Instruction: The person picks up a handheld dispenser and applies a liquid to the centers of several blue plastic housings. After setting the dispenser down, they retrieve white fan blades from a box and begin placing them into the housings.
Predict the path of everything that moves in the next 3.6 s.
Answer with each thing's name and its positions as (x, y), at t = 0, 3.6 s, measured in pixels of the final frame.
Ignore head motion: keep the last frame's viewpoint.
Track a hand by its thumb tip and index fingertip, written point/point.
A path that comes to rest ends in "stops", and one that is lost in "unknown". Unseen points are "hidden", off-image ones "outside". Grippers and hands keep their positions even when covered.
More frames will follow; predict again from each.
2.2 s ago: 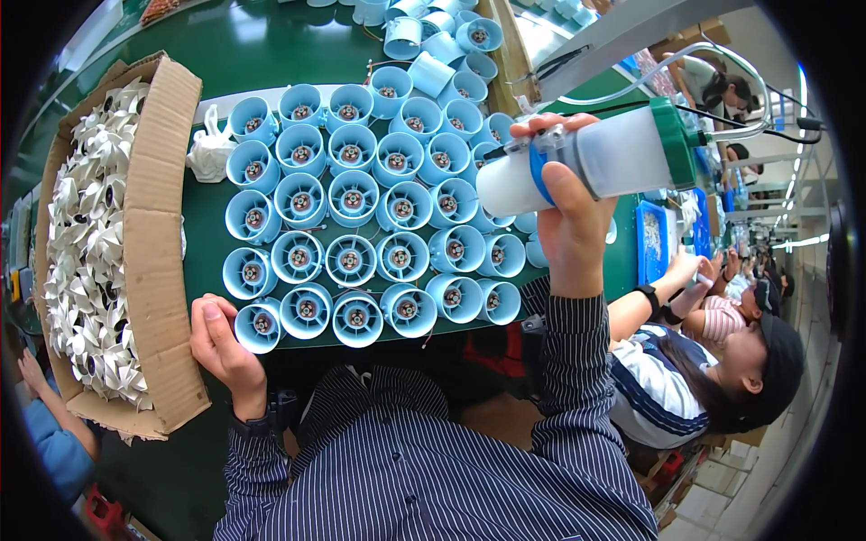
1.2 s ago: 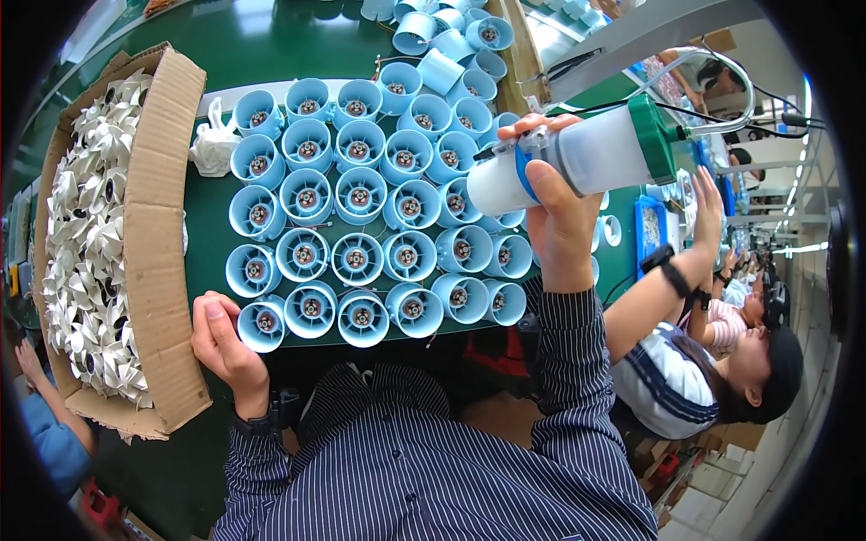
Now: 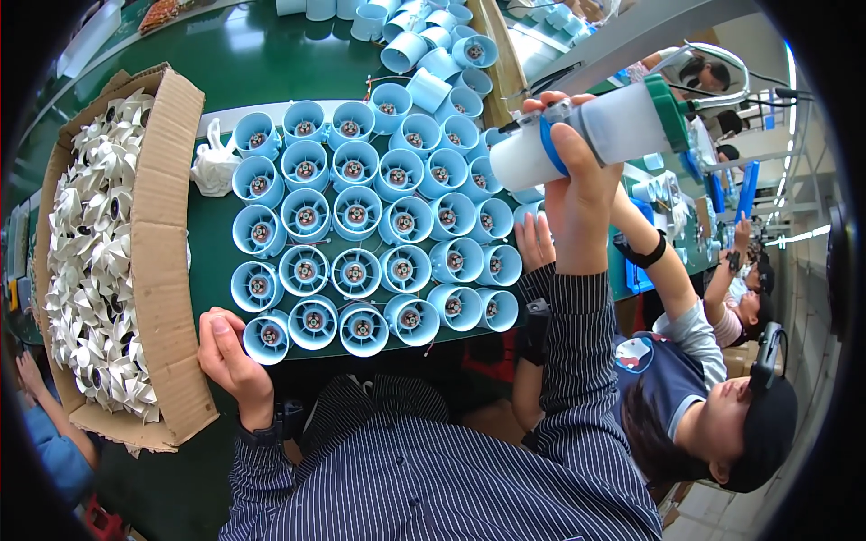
right hand: (559, 132)/(574, 99) (541, 128)/(558, 104)

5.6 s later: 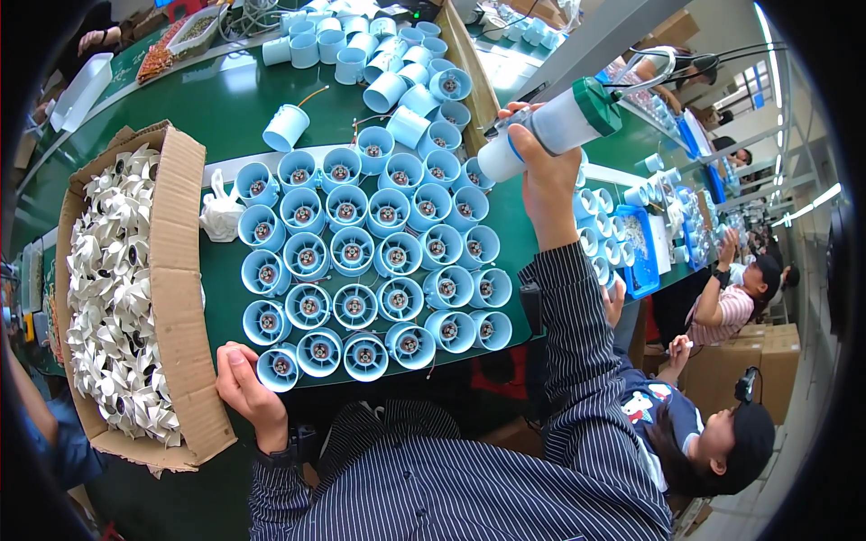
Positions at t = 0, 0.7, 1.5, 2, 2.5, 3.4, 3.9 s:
white liquid dispenser with green cap: (547, 133) (525, 114) (511, 115) (512, 116) (535, 89) (466, 106) (469, 103)
right hand: (511, 128)/(530, 108) (482, 118)/(498, 90) (472, 118)/(489, 92) (472, 119)/(489, 93) (490, 94)/(506, 65) (424, 119)/(438, 85) (428, 115)/(441, 82)

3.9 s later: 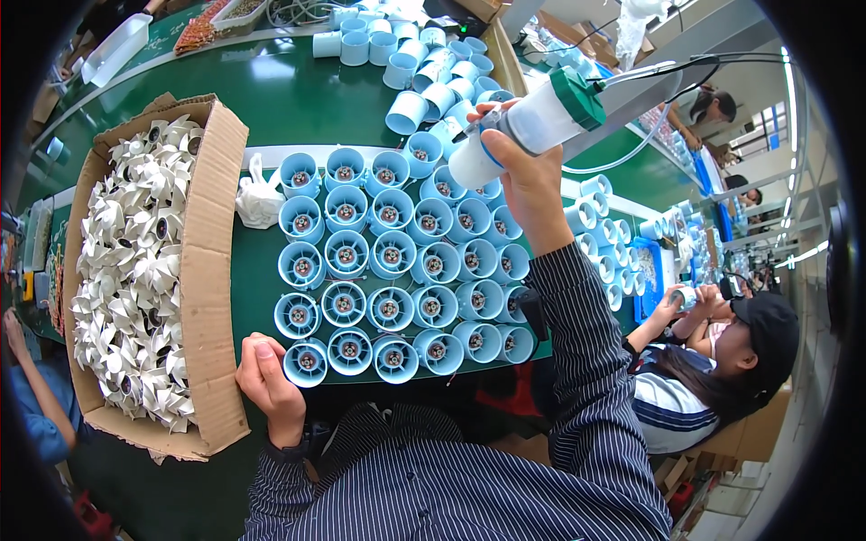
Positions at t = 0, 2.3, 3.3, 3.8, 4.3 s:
white liquid dispenser with green cap: (526, 128) (498, 87) (537, 131) (551, 167) (550, 171)
right hand: (488, 134)/(501, 104) (458, 94)/(472, 70) (503, 132)/(515, 103) (518, 172)/(530, 138) (520, 173)/(533, 140)

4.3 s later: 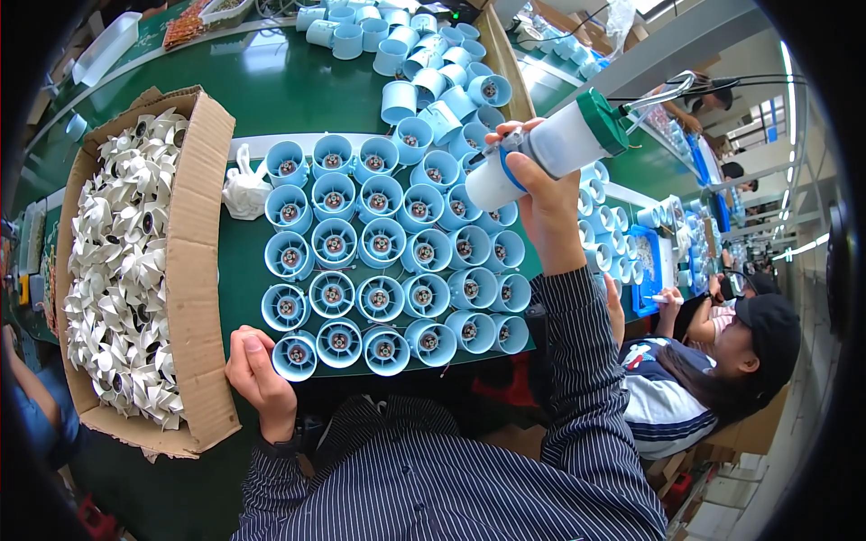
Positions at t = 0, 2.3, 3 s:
white liquid dispenser with green cap: (544, 154) (544, 156) (502, 143)
right hand: (512, 156)/(526, 123) (511, 158)/(524, 126) (464, 156)/(477, 116)

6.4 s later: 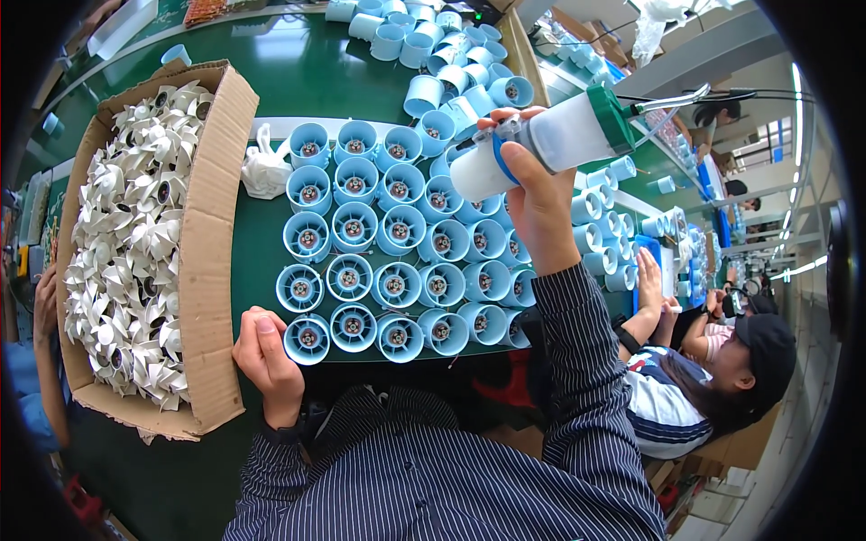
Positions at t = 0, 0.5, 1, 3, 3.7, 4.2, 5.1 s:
white liquid dispenser with green cap: (541, 146) (530, 146) (552, 148) (543, 196) (544, 197) (559, 207) (541, 256)
right hand: (508, 146)/(523, 113) (495, 151)/(508, 116) (522, 149)/(532, 112) (509, 212)/(523, 164) (509, 213)/(524, 166) (532, 223)/(545, 170) (510, 276)/(529, 218)

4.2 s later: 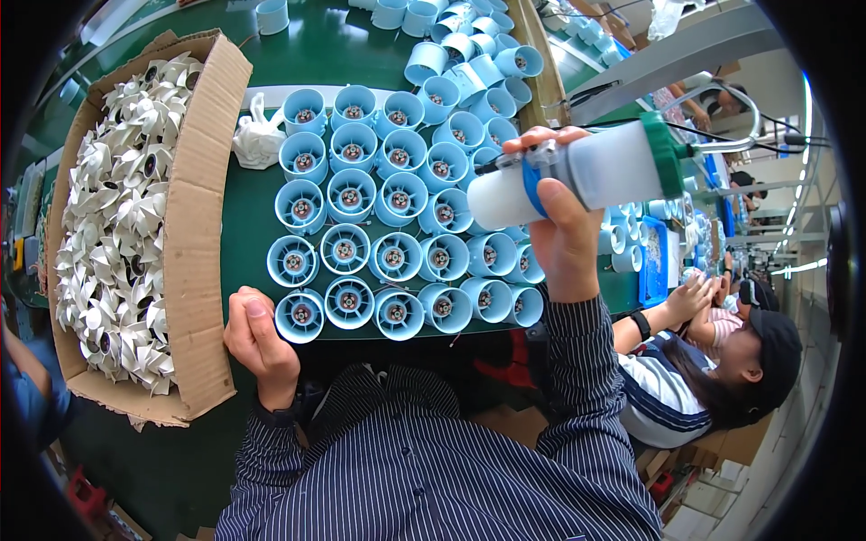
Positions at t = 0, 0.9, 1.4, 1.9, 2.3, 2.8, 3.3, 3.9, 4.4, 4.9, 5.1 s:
white liquid dispenser with green cap: (575, 174) (554, 227) (558, 230) (558, 231) (557, 232) (558, 232) (582, 253) (561, 290) (560, 291) (561, 294) (576, 305)
right hand: (546, 190)/(559, 135) (521, 247)/(542, 186) (525, 246)/(549, 189) unknown

